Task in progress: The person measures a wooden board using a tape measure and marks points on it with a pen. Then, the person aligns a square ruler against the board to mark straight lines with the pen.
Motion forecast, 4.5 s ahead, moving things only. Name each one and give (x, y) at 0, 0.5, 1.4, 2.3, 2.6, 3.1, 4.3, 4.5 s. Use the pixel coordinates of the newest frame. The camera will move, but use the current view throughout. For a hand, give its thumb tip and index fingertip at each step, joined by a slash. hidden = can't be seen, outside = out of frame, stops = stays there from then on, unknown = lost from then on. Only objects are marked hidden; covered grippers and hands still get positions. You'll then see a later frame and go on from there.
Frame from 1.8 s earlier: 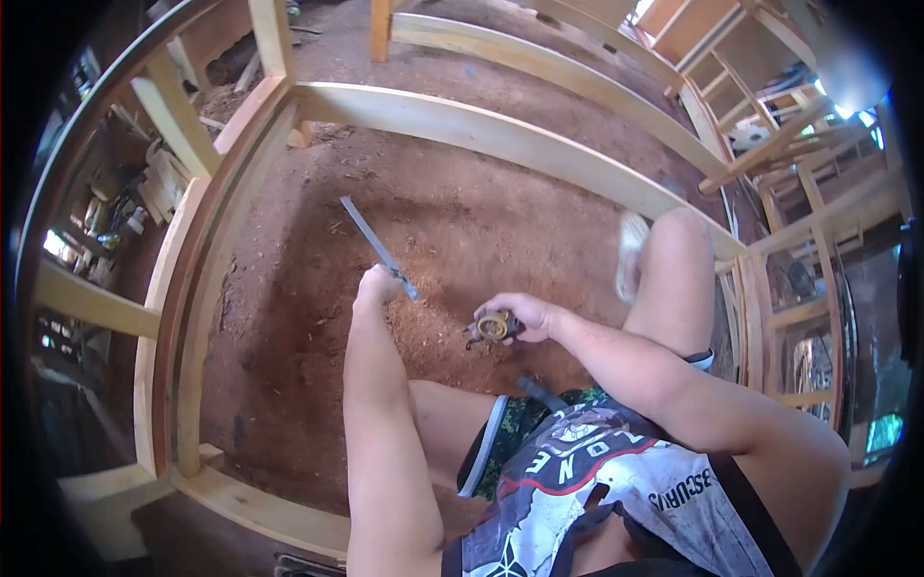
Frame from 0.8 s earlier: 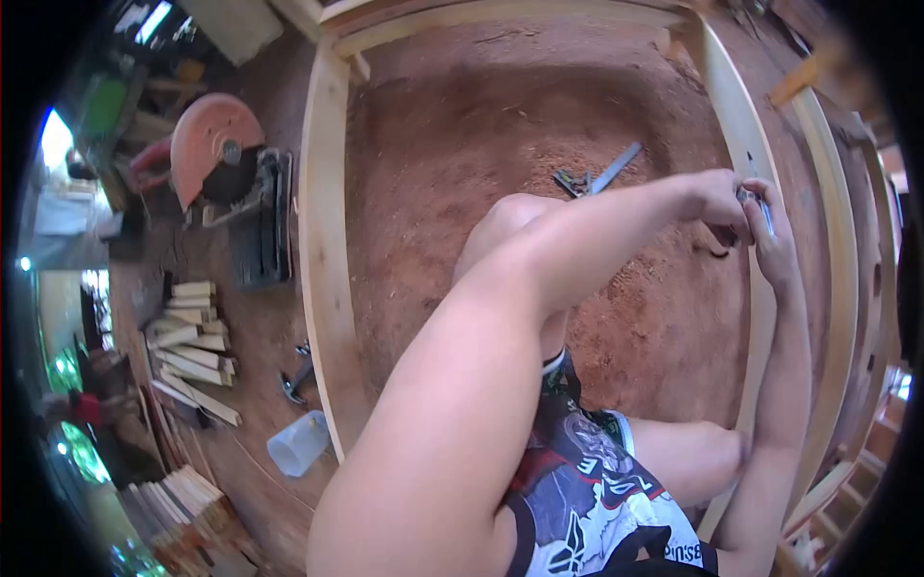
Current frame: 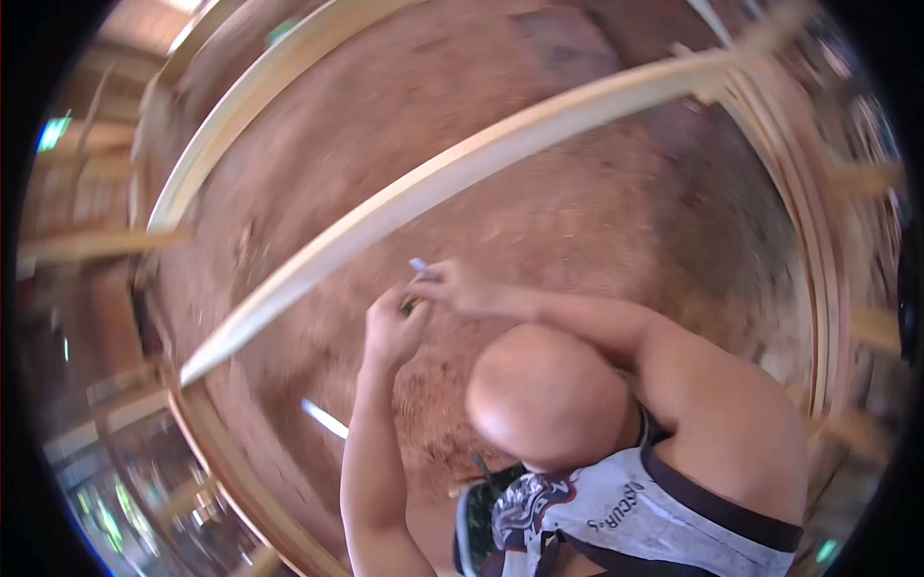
tape measure with yellow blade: (407, 304) (386, 282) (241, 356) (271, 326) (268, 319) (252, 315) (270, 297) (268, 297)
clear blue ballpoint pen: (423, 270) (486, 236) (707, 143) (647, 105) (638, 105) (592, 27) (360, 278) (357, 282)
left hand: (427, 302)/(422, 301) (405, 286)/(390, 289) (255, 342)/(251, 346) (269, 327)/(267, 336) (271, 317)/(269, 322) (270, 304)/(270, 314) (275, 293)/(274, 309) (274, 293)/(274, 309)
right hand: (413, 290)/(415, 295) (471, 269)/(470, 262) (687, 122)/(684, 126) (632, 106)/(634, 106) (620, 98)/(624, 104) outside (334, 263)/(340, 266) (329, 267)/(335, 270)

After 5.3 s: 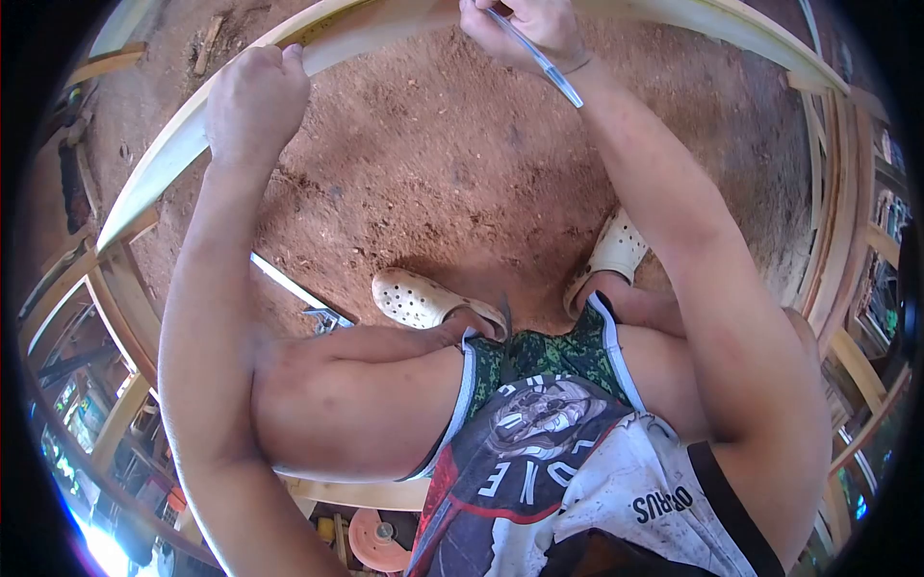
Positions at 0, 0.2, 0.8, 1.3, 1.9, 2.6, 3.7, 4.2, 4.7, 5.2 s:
tape measure with yellow blade: (280, 52) (282, 50) (282, 49) (280, 51) (279, 51) (287, 54) (279, 31) (305, 77) (307, 31) outside
clear blue ballpoint pen: (534, 55) (534, 54) (531, 56) (529, 58) (522, 57) (662, 78) hidden hidden hidden hidden
left hand: (295, 46)/(280, 74) (298, 45)/(281, 71) (297, 45)/(282, 69) (296, 47)/(282, 69) (296, 48)/(282, 68) (304, 40)/(279, 69) (302, 47)/(294, 57) (323, 72)/(307, 93) (323, 25)/(309, 48) (311, 25)/(296, 50)
right hand: outside/(492, 9) outside/(491, 8) outside/(486, 8) outside/(485, 10) (463, 1)/(484, 10) (686, 96)/(699, 109) unknown

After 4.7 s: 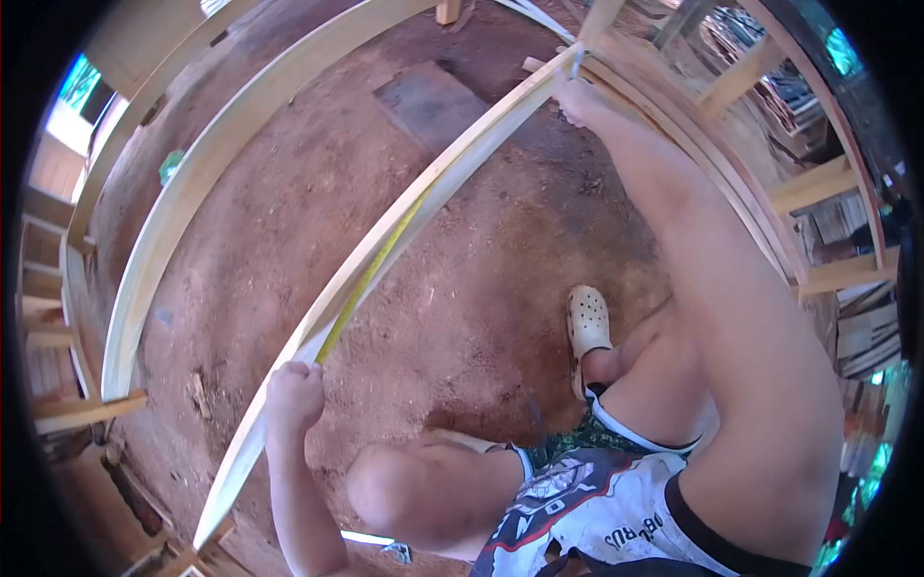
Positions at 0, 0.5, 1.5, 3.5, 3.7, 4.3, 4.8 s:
tape measure with yellow blade: (309, 369) (333, 343) (438, 283) hidden (322, 342) (322, 335) (324, 333)
clear blue ballpoint pen: (576, 65) (581, 70) (574, 86) hidden hidden (563, 128) (560, 136)
left hand: (315, 363)/(310, 380) (317, 364)/(312, 381) (347, 357)/(345, 377) unknown

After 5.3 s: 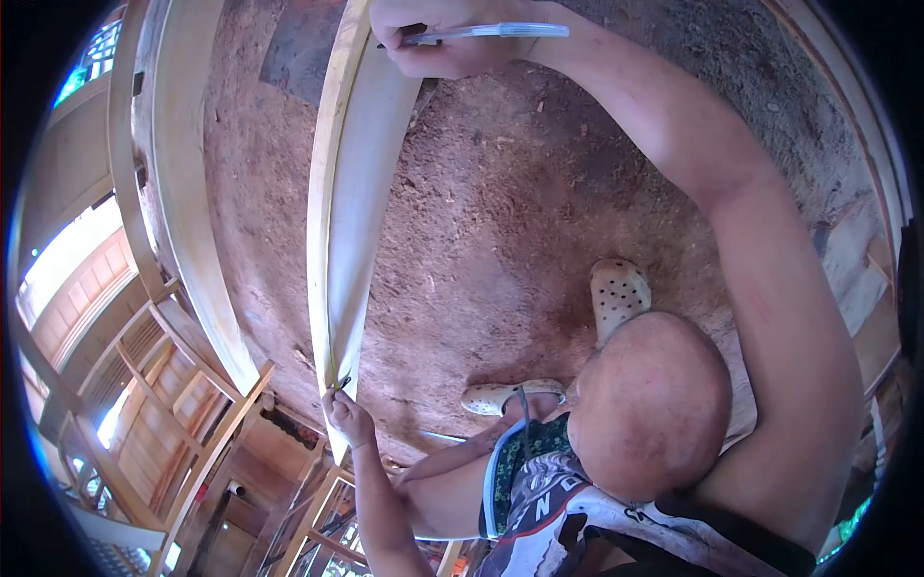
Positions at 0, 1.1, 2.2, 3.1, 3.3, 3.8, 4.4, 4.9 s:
tape measure with yellow blade: (336, 394) (336, 394) (337, 394) hidden hidden (347, 420) (367, 388) (375, 383)
clear blue ballpoint pen: (475, 32) (473, 40) (477, 40) hidden hidden (504, 11) (490, 15) (470, 17)

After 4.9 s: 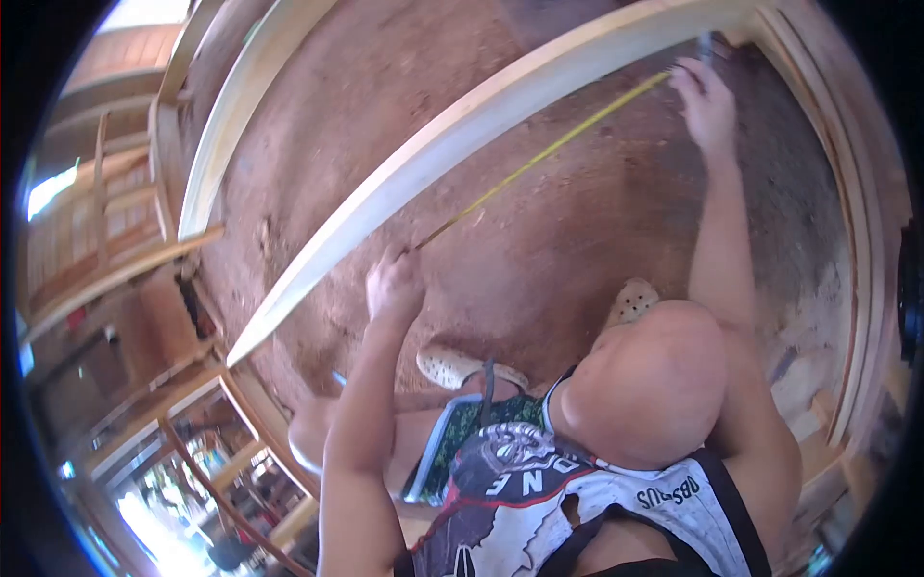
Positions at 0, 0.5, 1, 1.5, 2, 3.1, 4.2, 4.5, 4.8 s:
tape measure with yellow blade: (404, 255) (393, 247) (404, 242) (405, 240) (406, 237) (399, 208) (397, 186) (403, 182) (405, 181)
clear blue ballpoint pen: (705, 52) (678, 33) (682, 40) (681, 43) (683, 43) hidden hidden (689, 47) (690, 46)
left hand: (415, 258)/(414, 262) (397, 251)/(395, 262) (400, 249)/(400, 261) (401, 247)/(401, 260) (399, 243)/(398, 255) (409, 203)/(389, 213) (408, 178)/(404, 192) (406, 179)/(401, 198) (406, 181)/(401, 199)
right hand: (678, 71)/(678, 62) (654, 39)/(655, 28) (658, 36)/(660, 27) (658, 35)/(659, 29) (655, 34)/(659, 28) (658, 33)/(660, 28) stops

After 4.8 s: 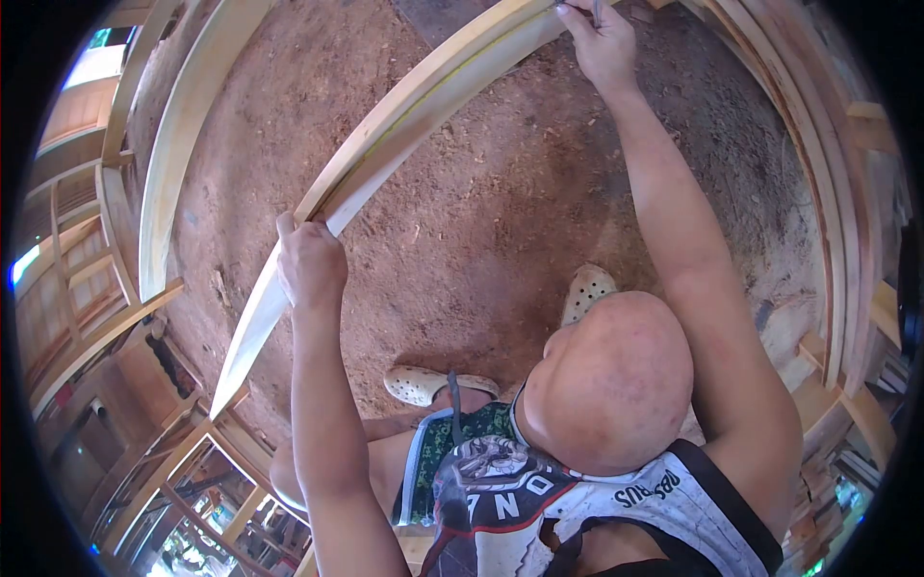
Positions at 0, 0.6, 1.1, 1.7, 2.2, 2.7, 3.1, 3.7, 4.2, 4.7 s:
tape measure with yellow blade: (312, 225) (313, 219) (327, 200) (342, 199) (358, 195) (362, 191) (364, 190) (362, 186) (354, 188) (345, 203)
clear blue ballpoint pen: (596, 12) hidden hidden (482, 189) (464, 187) (466, 188) (468, 188) (467, 184) (511, 153) hidden
left hand: (319, 220)/(320, 238) (327, 211)/(325, 226) (338, 194)/(333, 207) (334, 200)/(339, 208) (345, 196)/(347, 203) (348, 191)/(348, 206) (352, 187)/(349, 201) (354, 187)/(353, 200) (356, 186)/(351, 201) (352, 194)/(338, 207)
right hand: (563, 9)/(565, 4) (564, 11)/(566, 3) (566, 8)/(569, 3) (422, 174)/(409, 168) (403, 176)/(408, 176) (408, 170)/(416, 173) (410, 174)/(422, 172) (414, 170)/(425, 169) (468, 124)/(472, 122) (582, 14)/(583, 2)

